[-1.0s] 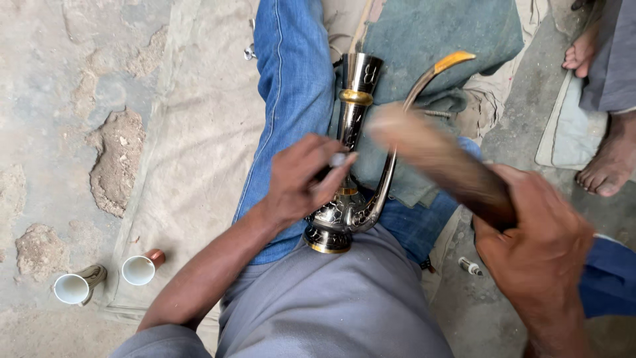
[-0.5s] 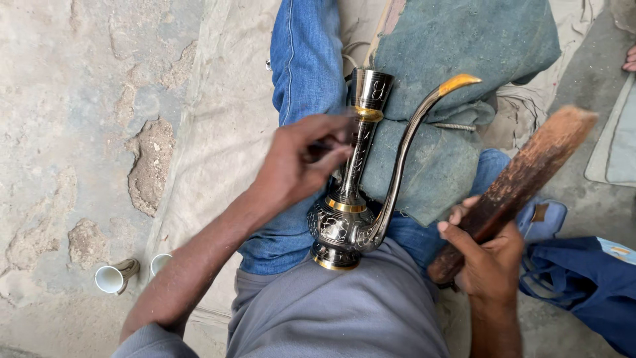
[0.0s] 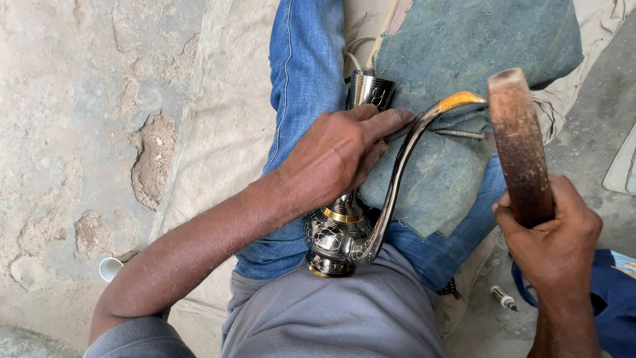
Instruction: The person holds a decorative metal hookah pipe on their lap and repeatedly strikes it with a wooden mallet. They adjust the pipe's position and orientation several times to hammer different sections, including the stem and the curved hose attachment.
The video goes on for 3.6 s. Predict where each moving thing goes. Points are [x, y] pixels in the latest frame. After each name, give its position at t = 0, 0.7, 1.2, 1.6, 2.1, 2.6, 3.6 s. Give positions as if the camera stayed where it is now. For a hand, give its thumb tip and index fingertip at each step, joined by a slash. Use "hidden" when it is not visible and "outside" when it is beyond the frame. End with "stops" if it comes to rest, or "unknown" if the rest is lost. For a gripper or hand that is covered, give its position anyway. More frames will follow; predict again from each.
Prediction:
engraved metal hookah pipe: [348, 199] [348, 199] [348, 199] [348, 199] [348, 199] [344, 201] [345, 227]
wooden mallet stick: [521, 154] [513, 147] [505, 145] [489, 156] [509, 150] [501, 195] [442, 180]
small metal chisel: [400, 130] [405, 124] [399, 136] [394, 143] [391, 146] [307, 152] [262, 292]
left hand: [382, 143]/[409, 114] [379, 142]/[406, 109] [379, 154]/[405, 120] [376, 157]/[400, 126] [372, 158]/[396, 129] [318, 180]/[310, 145] [289, 303]/[296, 292]
right hand: [496, 203]/[515, 195] [512, 186]/[524, 167] [504, 187]/[516, 174] [500, 190]/[508, 175] [502, 204]/[510, 186] [398, 250]/[419, 219] [386, 217]/[406, 200]

